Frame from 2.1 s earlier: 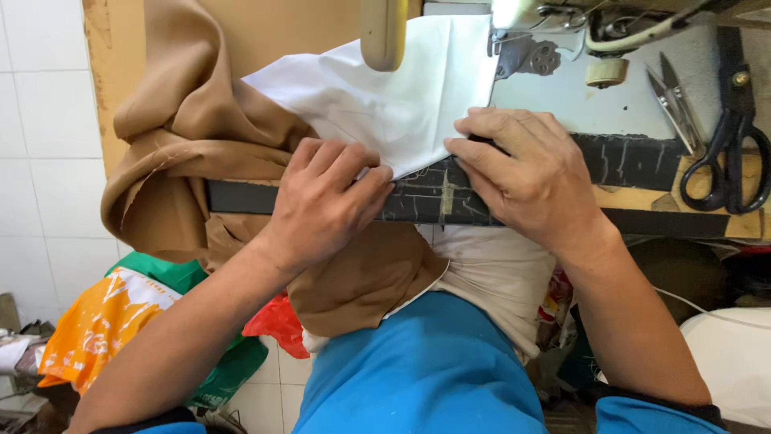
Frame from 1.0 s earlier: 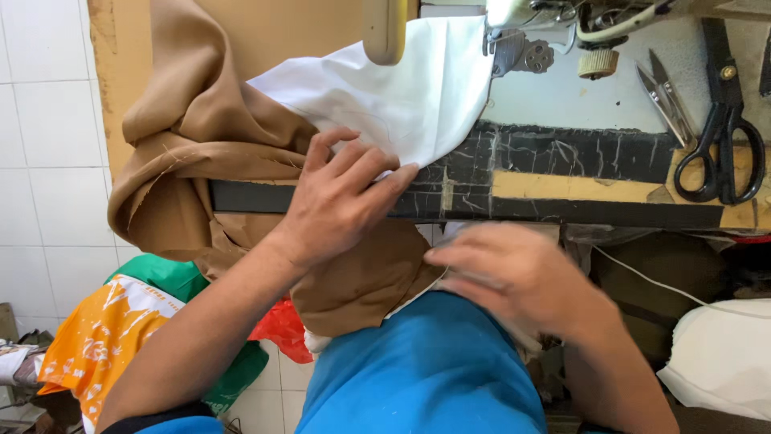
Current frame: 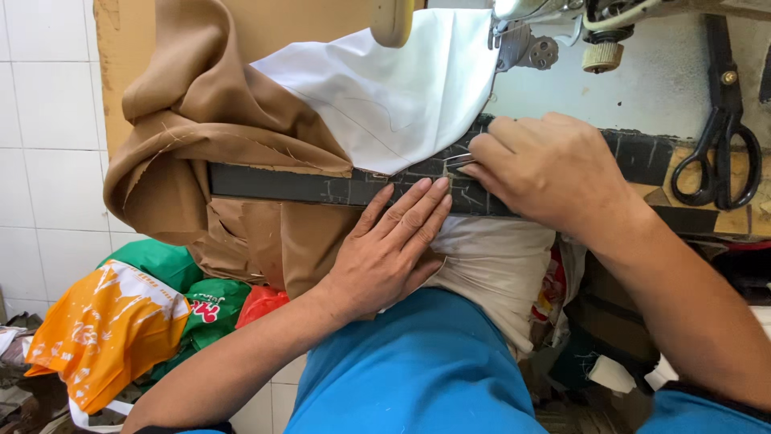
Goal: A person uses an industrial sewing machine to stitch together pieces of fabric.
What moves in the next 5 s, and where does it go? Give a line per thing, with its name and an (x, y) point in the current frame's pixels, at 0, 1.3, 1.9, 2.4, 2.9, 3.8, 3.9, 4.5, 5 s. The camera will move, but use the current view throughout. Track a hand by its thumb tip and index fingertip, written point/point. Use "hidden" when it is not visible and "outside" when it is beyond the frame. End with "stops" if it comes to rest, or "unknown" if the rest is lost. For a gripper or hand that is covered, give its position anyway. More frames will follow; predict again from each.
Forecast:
small metal thread snips: (484, 159) (601, 121) (629, 111) (629, 111) (621, 99) (532, 97) (556, 95) (655, 79) (655, 79)
left hand: (444, 251)/(450, 199) (432, 208)/(440, 122) (439, 215)/(469, 124) (508, 106)/(489, 115) (465, 75)/(453, 97) (474, 99)/(460, 114) (473, 166)/(469, 172) (440, 214)/(475, 138) (443, 193)/(485, 102)
right hand: (461, 159)/(496, 158) (562, 107)/(577, 96) (524, 119)/(523, 123) (529, 141)/(526, 134) (611, 94)/(610, 84) (508, 97)/(523, 89) (540, 94)/(555, 87) (524, 120)/(490, 102) (532, 104)/(504, 93)

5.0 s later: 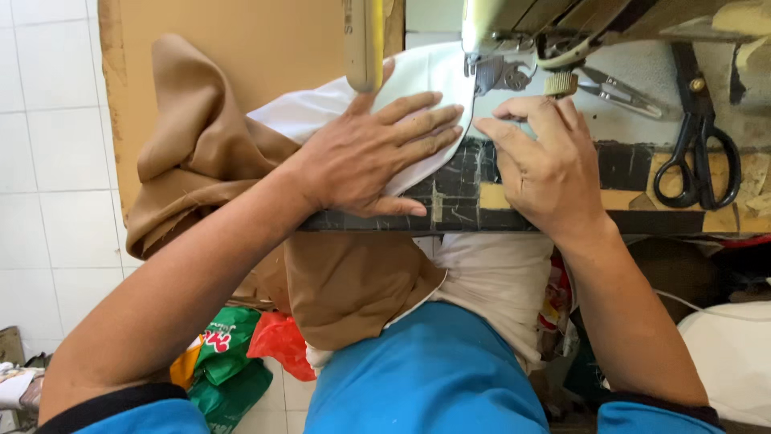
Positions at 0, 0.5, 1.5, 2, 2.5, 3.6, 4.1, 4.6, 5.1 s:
brown fabric panel with white pocket lining: (304, 140) (306, 139) (314, 134) (311, 126) (332, 148) (355, 160) (348, 147) (354, 151) (354, 162)
left hand: (428, 214)/(462, 125) (424, 222)/(466, 134) (427, 218)/(462, 125) (395, 211)/(439, 135) (437, 210)/(456, 121) (394, 157)/(371, 96) (367, 85)/(375, 84) (384, 103)/(384, 91) (369, 133)/(340, 87)
right hand: (506, 124)/(478, 116) (508, 129)/(479, 118) (504, 112)/(465, 98) (499, 112)/(463, 101) (496, 115)/(462, 100) (450, 141)/(438, 133) (464, 135)/(449, 131) (469, 135)/(458, 130) (463, 140)/(452, 139)

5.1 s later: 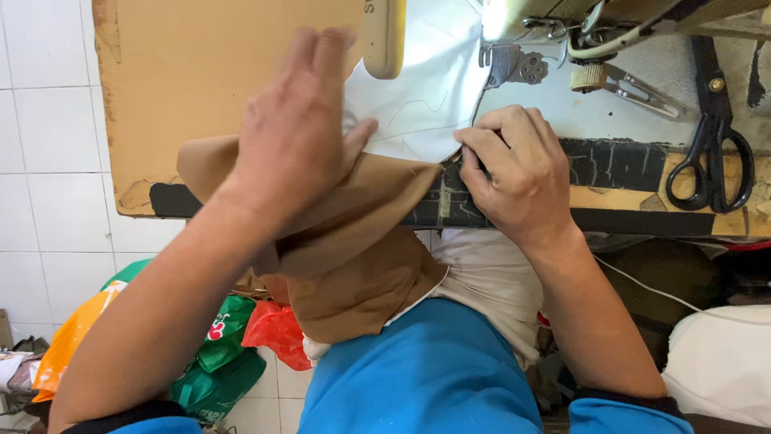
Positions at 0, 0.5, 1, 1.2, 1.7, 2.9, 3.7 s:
left hand: (377, 124)/(349, 75) (448, 140)/(434, 157) (445, 135)/(433, 147) (457, 127)/(448, 141) (465, 132)/(452, 152) (428, 209)/(459, 137) (475, 187)/(472, 115)
right hand: (476, 135)/(464, 134) (489, 151)/(484, 143) (481, 157)/(473, 143) (481, 158)/(468, 144) (468, 171)/(463, 153) (505, 119)/(474, 89) (514, 117)/(478, 93)

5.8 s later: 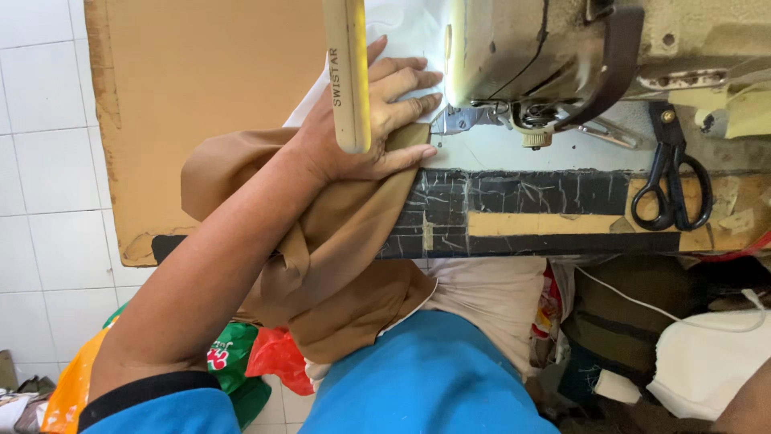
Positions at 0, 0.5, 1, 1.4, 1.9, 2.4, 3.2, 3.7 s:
brown fabric panel with white pocket lining: (343, 145) (280, 148) (248, 184) (254, 187) (256, 190) (256, 186) (251, 265) (333, 316)
small metal thread snips: (601, 130) (601, 130) (601, 130) (597, 119) (338, 142) (334, 131) (527, 162) (527, 162)
left hand: (435, 155)/(436, 105) (353, 118)/(346, 64) (266, 113)/(270, 77) (257, 115)/(241, 100) (262, 122)/(237, 121) (262, 120)/(237, 120) (237, 227)/(199, 232) (278, 287)/(297, 221)

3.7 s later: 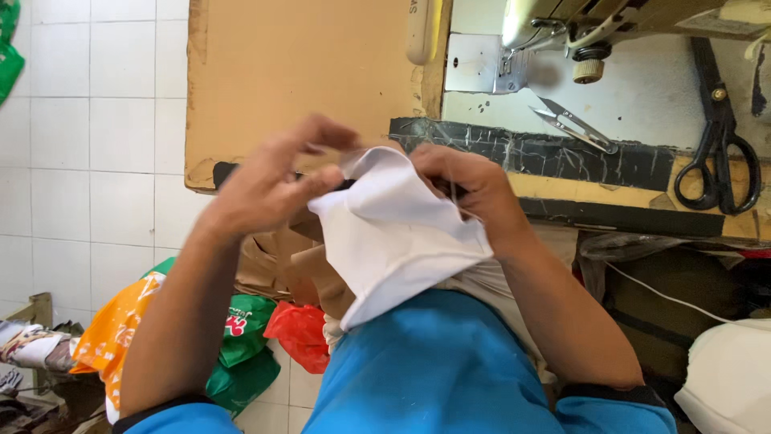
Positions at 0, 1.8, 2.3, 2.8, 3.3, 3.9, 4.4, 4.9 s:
brown fabric panel with white pocket lining: (379, 223) (279, 184) (343, 145) (354, 141) (341, 139) (342, 140) (332, 144) (340, 144)
right hand: (408, 203)/(403, 185) (443, 260)/(444, 224) (473, 240)/(466, 196) (432, 213)/(413, 191) (419, 195)/(404, 195) (405, 208)/(401, 201) (411, 200)/(406, 187) (433, 158)/(433, 139)

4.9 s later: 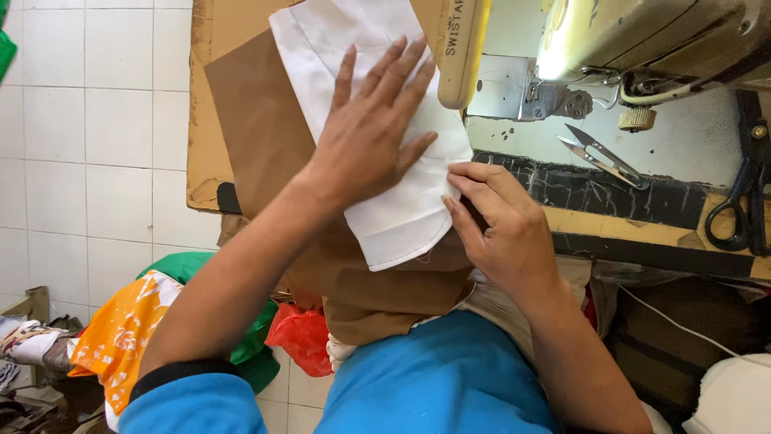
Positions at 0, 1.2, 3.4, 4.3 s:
brown fabric panel with white pocket lining: (349, 175) (364, 173) (374, 170) (358, 151)
right hand: (449, 196)/(449, 175) (463, 228)/(463, 210) (491, 258)/(504, 193) (412, 194)/(411, 154)

